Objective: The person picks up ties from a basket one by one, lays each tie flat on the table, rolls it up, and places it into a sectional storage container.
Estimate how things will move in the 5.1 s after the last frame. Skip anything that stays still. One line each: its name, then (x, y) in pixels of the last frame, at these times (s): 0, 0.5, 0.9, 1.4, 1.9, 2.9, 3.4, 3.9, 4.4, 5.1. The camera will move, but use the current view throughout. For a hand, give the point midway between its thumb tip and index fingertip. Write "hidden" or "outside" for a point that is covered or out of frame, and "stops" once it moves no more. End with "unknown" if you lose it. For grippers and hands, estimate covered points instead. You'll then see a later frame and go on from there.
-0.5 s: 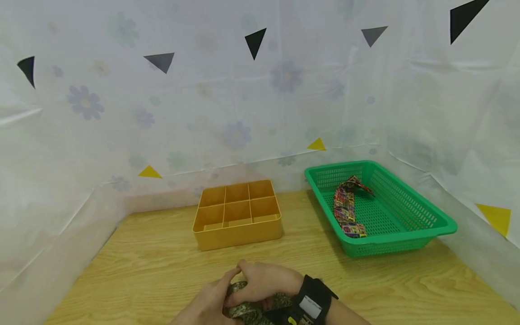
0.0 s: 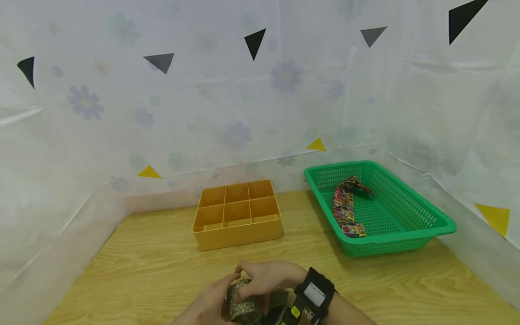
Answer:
olive speckled tie: (244, 307) (242, 304) (246, 308) (247, 305) (247, 310) (247, 307) (248, 307) (244, 290) (235, 260) (237, 261)
left hand: (244, 294) (244, 295) (246, 295) (245, 297) (246, 295) (245, 299) (245, 297) (231, 281) (228, 248) (238, 247)
right hand: (236, 287) (236, 281) (232, 285) (238, 285) (232, 284) (235, 287) (236, 291) (238, 273) (233, 243) (231, 243)

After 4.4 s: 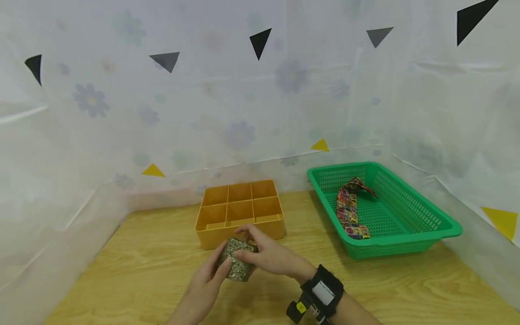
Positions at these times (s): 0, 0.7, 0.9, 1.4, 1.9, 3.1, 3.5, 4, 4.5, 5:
olive speckled tie: (238, 260) (242, 261) (241, 262) (245, 258) (235, 247) (214, 223) (212, 212) (213, 209) (219, 219) (219, 221)
left hand: (231, 247) (241, 247) (241, 249) (251, 250) (247, 250) (218, 226) (215, 217) (213, 216) (217, 223) (215, 224)
right hand: (236, 242) (234, 243) (234, 247) (237, 242) (238, 235) (273, 210) (279, 210) stops

